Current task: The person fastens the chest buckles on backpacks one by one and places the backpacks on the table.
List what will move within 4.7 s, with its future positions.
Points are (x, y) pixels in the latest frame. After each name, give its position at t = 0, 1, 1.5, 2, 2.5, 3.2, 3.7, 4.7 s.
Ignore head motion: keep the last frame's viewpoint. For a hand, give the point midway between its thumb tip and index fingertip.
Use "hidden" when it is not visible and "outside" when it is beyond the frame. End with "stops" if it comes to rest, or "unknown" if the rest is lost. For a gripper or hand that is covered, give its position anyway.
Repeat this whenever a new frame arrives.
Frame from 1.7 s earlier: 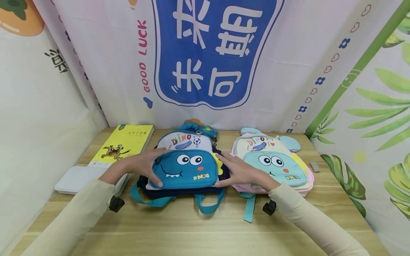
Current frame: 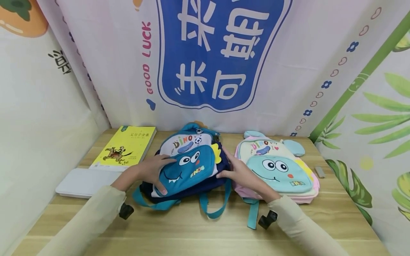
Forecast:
navy and teal dinosaur backpack: (188, 164) (197, 162) (200, 158) (205, 155) (197, 154) (190, 155) (187, 155) (179, 153)
left hand: (168, 174) (180, 173) (186, 170) (194, 169) (183, 165) (169, 127) (169, 130) (156, 131)
right hand: (212, 158) (208, 140) (203, 135) (194, 131) (181, 133) (170, 137) (172, 138) (197, 152)

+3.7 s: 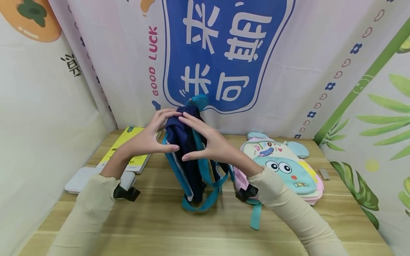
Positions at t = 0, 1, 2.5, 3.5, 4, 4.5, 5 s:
navy and teal dinosaur backpack: (191, 154) (183, 152) (173, 153) (180, 160) (179, 161) (184, 164) (190, 167)
left hand: (174, 130) (161, 131) (144, 140) (145, 157) (143, 160) (145, 167) (150, 175)
right hand: (177, 137) (201, 152) (192, 172) (197, 174) (196, 175) (199, 178) (198, 182)

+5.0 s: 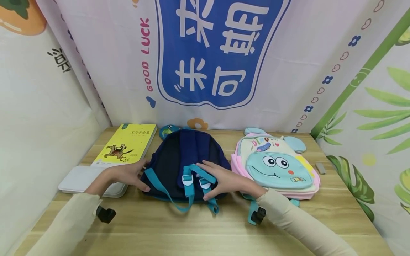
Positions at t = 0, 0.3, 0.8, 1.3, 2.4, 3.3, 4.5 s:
left hand: (146, 174) (146, 174) (157, 154) (185, 162) (183, 170) (172, 168) (174, 172)

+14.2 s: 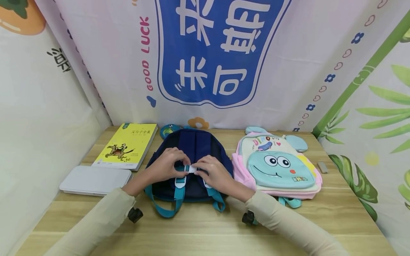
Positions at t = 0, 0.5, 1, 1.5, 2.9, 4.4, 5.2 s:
left hand: (183, 170) (182, 171) (183, 172) (183, 173) (192, 163) (244, 167) (250, 173)
right hand: (188, 170) (188, 171) (188, 173) (188, 173) (193, 165) (281, 151) (295, 167)

